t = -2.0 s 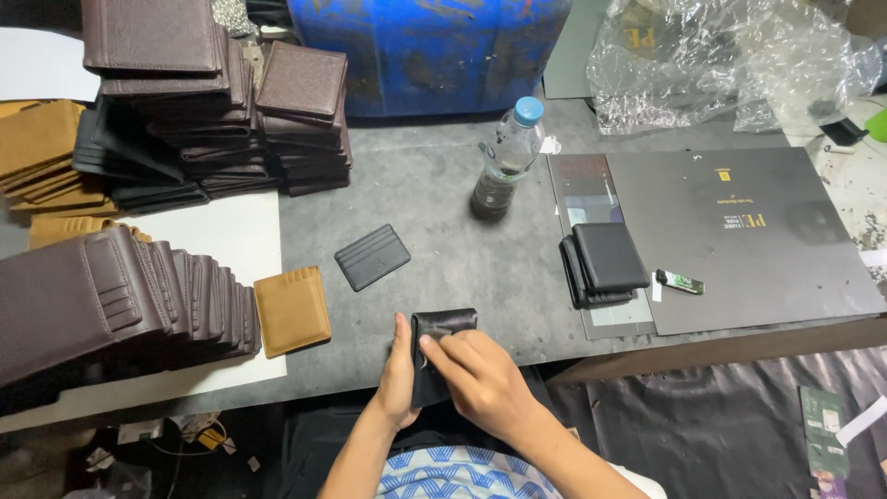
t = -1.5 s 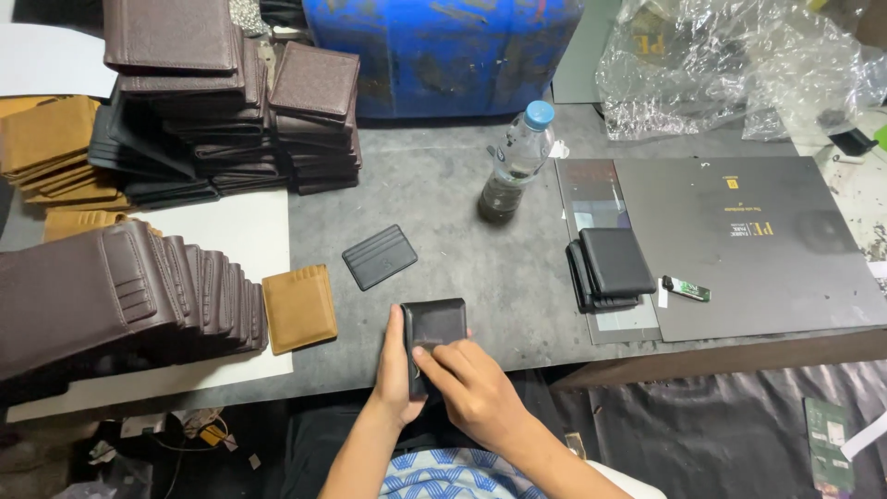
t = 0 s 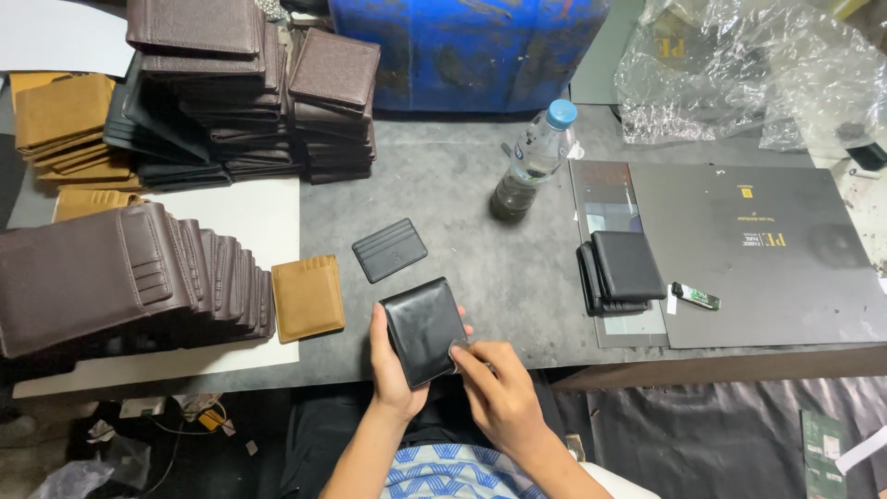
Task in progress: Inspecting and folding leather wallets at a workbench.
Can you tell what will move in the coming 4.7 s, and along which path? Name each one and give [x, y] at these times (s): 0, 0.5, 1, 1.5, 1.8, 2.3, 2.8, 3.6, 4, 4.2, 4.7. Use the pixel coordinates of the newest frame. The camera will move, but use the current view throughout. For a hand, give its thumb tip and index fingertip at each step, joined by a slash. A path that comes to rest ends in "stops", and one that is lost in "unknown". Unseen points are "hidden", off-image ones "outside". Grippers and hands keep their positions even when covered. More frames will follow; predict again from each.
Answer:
black leather bifold wallet: [424, 331] [443, 349] [447, 349] [438, 347] [432, 333] [415, 331] [397, 323] [462, 330] [459, 339] [454, 325] [446, 333]
small folded gray cleaning pad: [459, 348] [473, 306] [474, 306] [451, 302] [421, 345] [439, 327] [459, 330] [507, 281] [457, 314] [461, 331] [490, 296]
left hand: [378, 306]/[450, 301] [406, 306]/[471, 319] [424, 305]/[478, 327] [416, 306]/[460, 328] [398, 304]/[447, 315] [371, 308]/[437, 301] [340, 315]/[400, 284] [442, 327]/[496, 359] [438, 312]/[480, 333] [427, 310]/[467, 343] [430, 303]/[457, 331]
right hand: [466, 366]/[457, 348] [487, 311]/[472, 298] [486, 316]/[471, 302] [464, 312]/[449, 300] [441, 352]/[421, 341] [452, 340]/[436, 327] [471, 337]/[461, 330] [522, 290]/[517, 283] [469, 320]/[456, 314] [481, 347]/[462, 333] [502, 304]/[493, 291]

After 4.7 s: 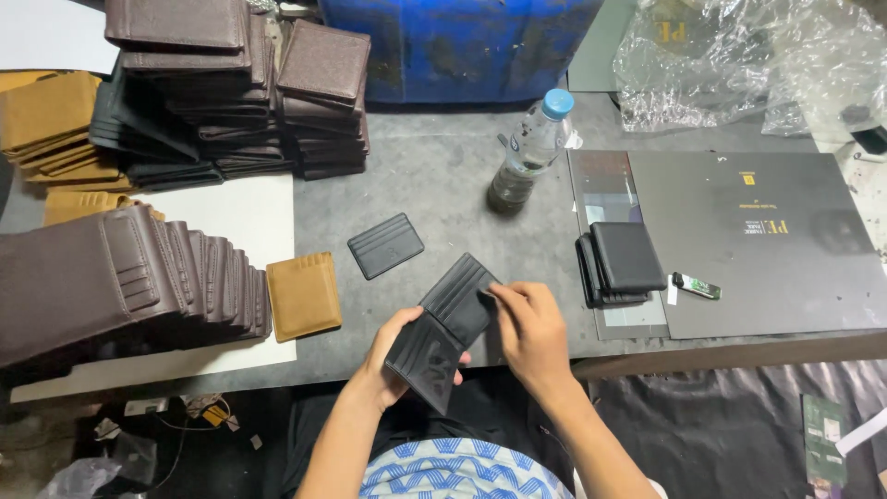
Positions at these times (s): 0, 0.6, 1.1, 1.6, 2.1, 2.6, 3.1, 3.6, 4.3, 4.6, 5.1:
black leather bifold wallet: [445, 330] [446, 329] [447, 329] [444, 327] [444, 329] [442, 327] [445, 327] [444, 327] [443, 309] [472, 337] [481, 343]
small folded gray cleaning pad: [489, 292] [471, 315] [481, 317] [462, 334] [476, 297] [482, 288] [487, 279] [476, 306] [516, 322] [509, 335] [517, 320]
left hand: [428, 300]/[456, 328] [425, 308]/[458, 336] [424, 311]/[463, 339] [421, 311]/[457, 340] [423, 310]/[458, 340] [424, 309]/[462, 338] [424, 310]/[462, 337] [422, 309]/[457, 338] [414, 309]/[466, 305] [423, 330]/[439, 272] [492, 380]/[465, 291]
right hand: [502, 300]/[492, 287] [488, 325]/[473, 307] [493, 325]/[483, 311] [465, 355]/[459, 339] [485, 304]/[478, 295] [475, 307]/[466, 299] [490, 288]/[487, 285] [480, 315]/[475, 313] [527, 321]/[521, 307] [525, 336]/[521, 326] [525, 324]/[518, 316]

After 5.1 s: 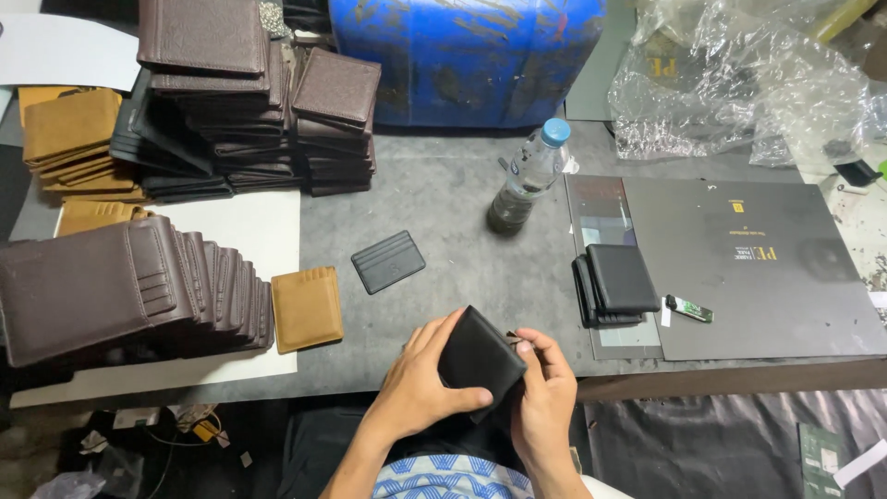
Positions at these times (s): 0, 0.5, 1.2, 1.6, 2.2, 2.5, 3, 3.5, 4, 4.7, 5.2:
black leather bifold wallet: [480, 360] [466, 346] [453, 316] [449, 295] [440, 281] stops
small folded gray cleaning pad: [514, 338] [496, 298] [477, 291] [444, 300] [448, 298] [449, 297] [460, 283] [448, 312] [456, 280] [448, 297] [462, 360]
left hand: [489, 397]/[465, 309] [440, 325]/[449, 303] [434, 299]/[430, 304] [441, 282]/[430, 278] [430, 266]/[402, 231] [432, 270]/[415, 260] [446, 319]/[432, 274] [436, 316]/[433, 278] [439, 315]/[435, 279] [436, 313]/[437, 277] [455, 319]/[437, 278]
right hand: [522, 342]/[515, 334] [515, 307]/[509, 298] [494, 291]/[485, 278] [451, 314]/[442, 303] [459, 306]/[451, 294] [456, 307]/[451, 298] [466, 285]/[460, 276] [458, 318]/[449, 319] [462, 294]/[455, 289] [462, 312]/[447, 311] [477, 367]/[463, 364]

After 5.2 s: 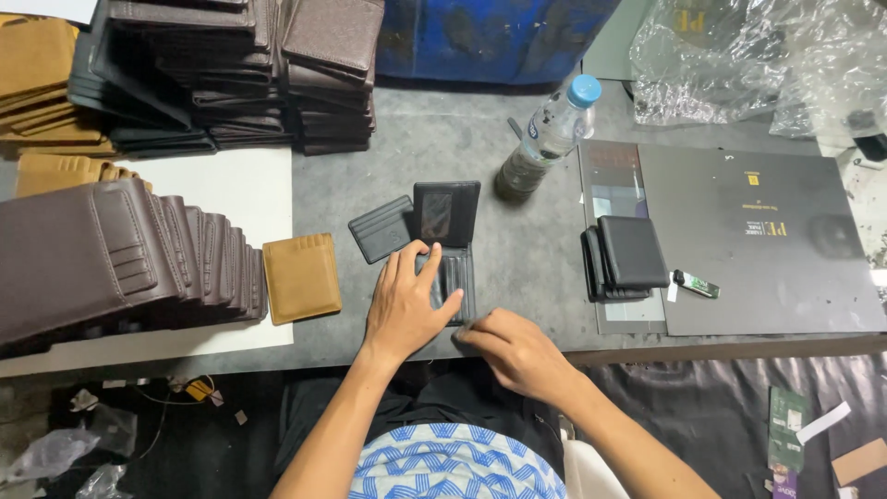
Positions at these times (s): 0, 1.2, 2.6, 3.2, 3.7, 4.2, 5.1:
small folded gray cleaning pad: [463, 335] [457, 261] [466, 271] [488, 233] [466, 299] [487, 283] [467, 289]
right hand: [479, 343]/[464, 339] [465, 268]/[460, 269] [477, 282]/[464, 276] [495, 246]/[493, 243] [477, 310]/[466, 312] [500, 292]/[487, 280] [484, 303]/[461, 292]

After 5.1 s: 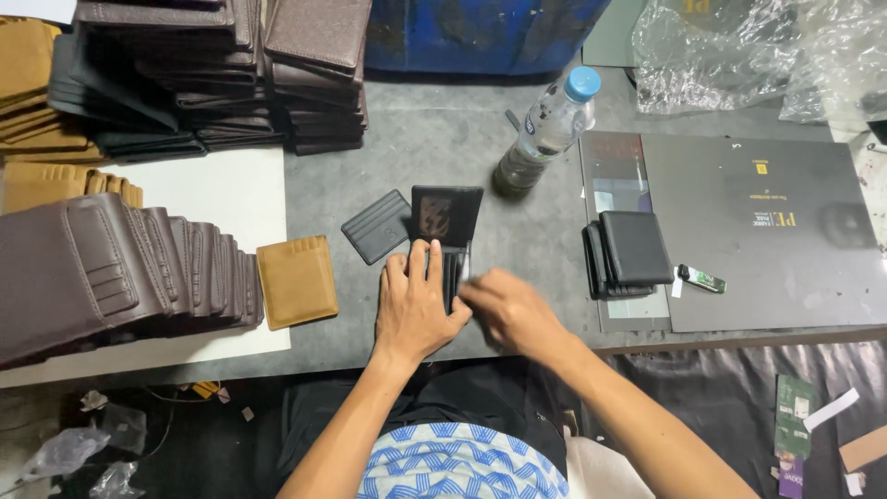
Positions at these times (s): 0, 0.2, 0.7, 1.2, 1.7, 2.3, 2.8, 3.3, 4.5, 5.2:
black leather bifold wallet: [445, 247] [445, 244] [445, 244] [443, 244] [442, 253] [467, 283] [455, 287] [462, 275] stops
small folded gray cleaning pad: [466, 288] [468, 280] [464, 274] [470, 309] [504, 345] [507, 312] [498, 251] [399, 305] [395, 302] [427, 290]
left hand: [454, 301]/[435, 245] [453, 302]/[436, 245] [450, 302]/[436, 244] [453, 300]/[436, 246] [443, 231]/[410, 175] [423, 304]/[398, 268] [427, 316]/[397, 274] [399, 315]/[402, 299] [410, 316]/[403, 289] [413, 314]/[403, 287]
right hand: [483, 302]/[460, 291] [480, 293]/[467, 291] [469, 290]/[465, 290] [480, 326]/[466, 325] [519, 352]/[506, 344] [517, 323]/[507, 310] [506, 257]/[499, 250] [410, 304]/[402, 298] [409, 310]/[397, 307] [435, 302]/[424, 298]

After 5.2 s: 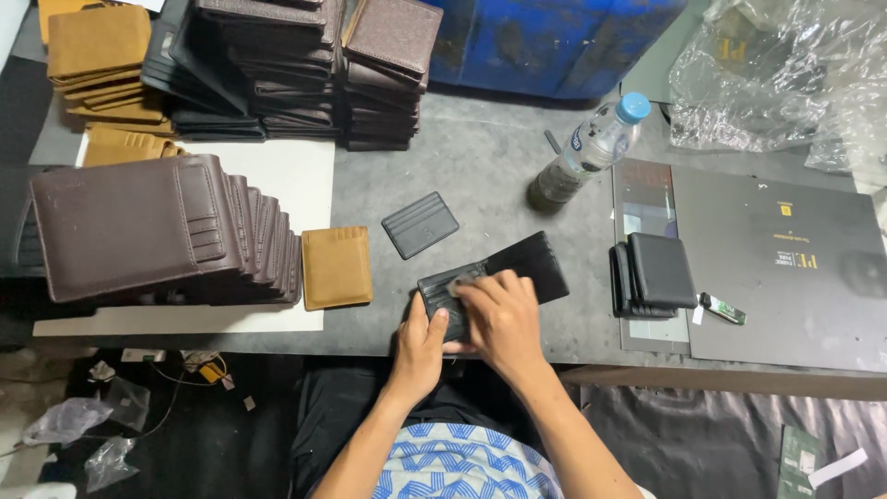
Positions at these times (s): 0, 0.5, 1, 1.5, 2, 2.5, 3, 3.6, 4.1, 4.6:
black leather bifold wallet: [489, 280] [491, 279] [486, 288] [476, 293] [466, 287] [461, 302] [496, 308] [493, 285] [464, 261] [470, 263]
small folded gray cleaning pad: [459, 286] [459, 284] [439, 338] [451, 342] [478, 284] [504, 321] [511, 308] [520, 290] [497, 280] [530, 261]
left hand: [441, 310]/[432, 284] [434, 301]/[436, 278] [425, 298]/[435, 278] [418, 296]/[425, 282] [426, 301]/[430, 283] [428, 298]/[430, 284] [473, 322]/[445, 284] [459, 294]/[458, 269] [447, 296]/[404, 263] [450, 297]/[410, 250]
right hand: [465, 298]/[455, 294] [468, 300]/[456, 292] [451, 348]/[441, 341] [460, 363]/[443, 350] [492, 302]/[477, 288] [516, 331]/[507, 325] [530, 334]/[519, 326] [533, 287]/[526, 286] [501, 294]/[494, 286] [540, 273]/[527, 266]

